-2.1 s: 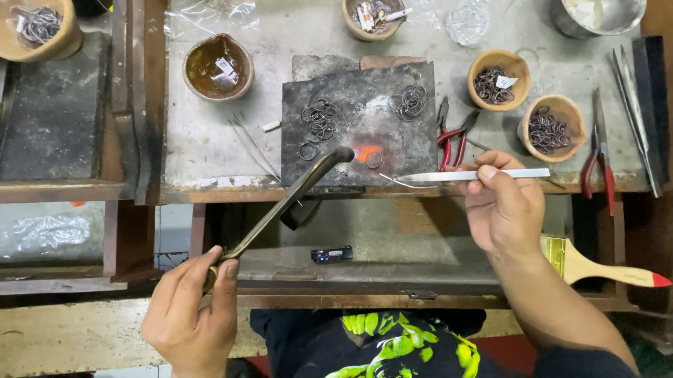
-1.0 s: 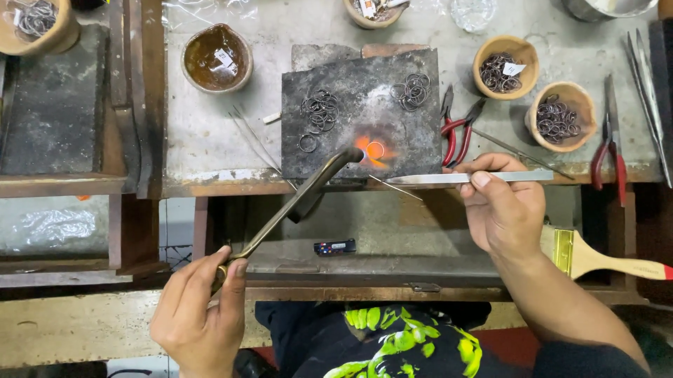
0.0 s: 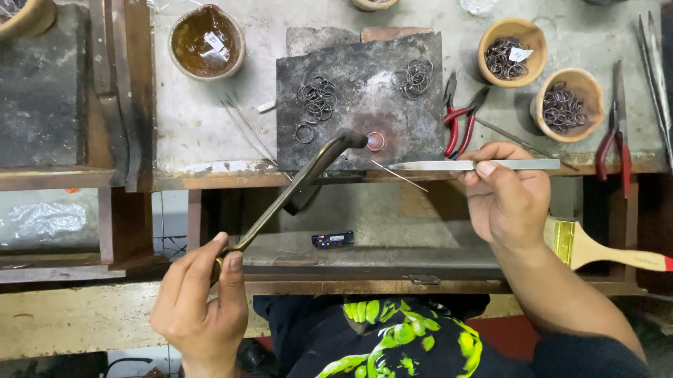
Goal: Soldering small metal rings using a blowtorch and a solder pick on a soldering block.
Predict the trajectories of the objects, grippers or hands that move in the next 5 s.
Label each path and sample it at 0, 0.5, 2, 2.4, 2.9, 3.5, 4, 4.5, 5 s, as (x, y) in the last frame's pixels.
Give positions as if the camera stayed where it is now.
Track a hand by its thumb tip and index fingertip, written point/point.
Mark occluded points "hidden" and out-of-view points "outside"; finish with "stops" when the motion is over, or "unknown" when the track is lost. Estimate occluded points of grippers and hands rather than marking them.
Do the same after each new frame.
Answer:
long steel tweezers: (474, 165) (474, 159) (473, 154) (474, 155) (508, 158) (504, 164) (501, 174) (474, 189) (462, 187)
thin solder wire: (399, 175) (399, 169) (401, 164) (404, 164) (414, 145) stops
left hand: (235, 254)/(221, 240) (229, 257)/(217, 243) (240, 255)/(227, 239) (245, 250)/(231, 235) (244, 251)/(233, 237) (247, 251)/(236, 238) (234, 253)/(222, 240) stops
right hand: (482, 165)/(479, 159) (482, 160)/(479, 152) (482, 156)/(479, 148) (482, 157)/(478, 148) (510, 158)/(510, 152) (502, 162)/(506, 157) (507, 181)/(506, 171) (480, 196)/(482, 188) (467, 192)/(471, 186)

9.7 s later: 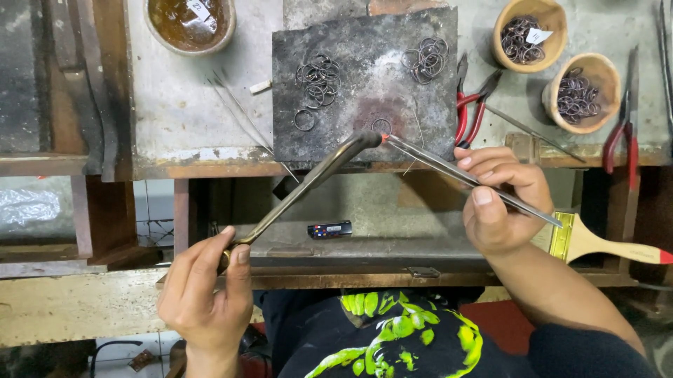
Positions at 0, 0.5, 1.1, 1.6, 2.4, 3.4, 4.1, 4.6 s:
brass blowtorch: (298, 190) (288, 191) (214, 183) (203, 184) (216, 183) (223, 184) (250, 184) (281, 185)
long steel tweezers: (474, 180) (482, 179) (483, 160) (485, 163) (511, 156) (548, 208) (441, 200) (462, 211)
small metal ring: (381, 128) (381, 128) (381, 128) (381, 129) (408, 148) (422, 153) (384, 121) (384, 132)
left hand: (242, 246)/(229, 235) (233, 247)/(223, 235) (173, 258)/(161, 247) (167, 259)/(157, 251) (181, 252)/(167, 244) (189, 251)/(175, 243) (207, 250)/(192, 238) (229, 246)/(214, 234)
right hand: (482, 187)/(485, 180) (491, 187)/(494, 180) (488, 163)/(487, 154) (486, 160)/(482, 157) (529, 149)/(517, 143) (559, 218)/(558, 199) (443, 214)/(439, 210) (456, 230)/(459, 211)

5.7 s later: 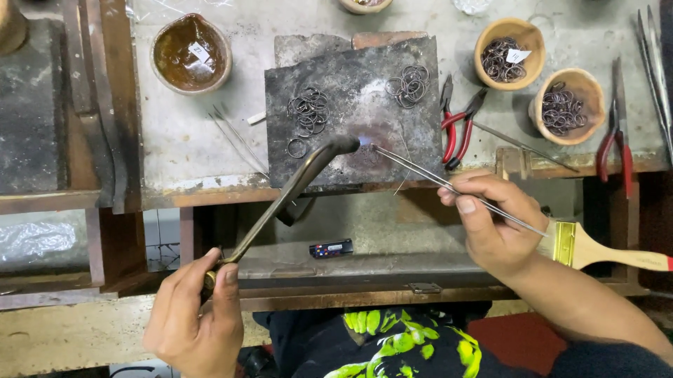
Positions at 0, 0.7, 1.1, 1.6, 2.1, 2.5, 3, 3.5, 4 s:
brass blowtorch: (278, 204) (280, 204) (284, 204) (272, 199) (251, 200) (243, 204) (244, 206) (244, 207) (283, 203)
long steel tweezers: (461, 191) (466, 187) (458, 191) (464, 189) (463, 203) (481, 223) (488, 234) (486, 234) (464, 187)
small metal ring: (369, 150) (371, 154) (371, 154) (371, 154) (375, 147) (387, 177) (395, 190) (393, 188) (371, 158)
left hand: (230, 264)/(213, 253) (232, 263)/(216, 252) (233, 264)/(218, 251) (223, 263)/(209, 249) (207, 270)/(197, 257) (198, 274)/(190, 261) (199, 275)/(192, 262) (201, 276)/(191, 263) (229, 265)/(218, 252)
right hand: (463, 197)/(457, 187) (476, 199)/(471, 181) (467, 202)/(459, 186) (474, 199)/(466, 183) (468, 216)/(461, 201) (497, 242)/(491, 229) (502, 258)/(499, 244) (500, 256)/(498, 245) (475, 193)/(464, 179)

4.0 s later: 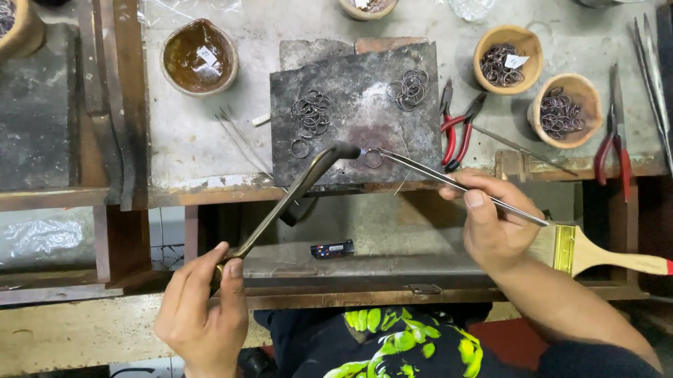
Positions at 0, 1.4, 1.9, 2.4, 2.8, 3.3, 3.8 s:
brass blowtorch: (286, 202) (300, 200) stops
left hand: (233, 260)/(222, 248) (244, 257)/(231, 244) stops

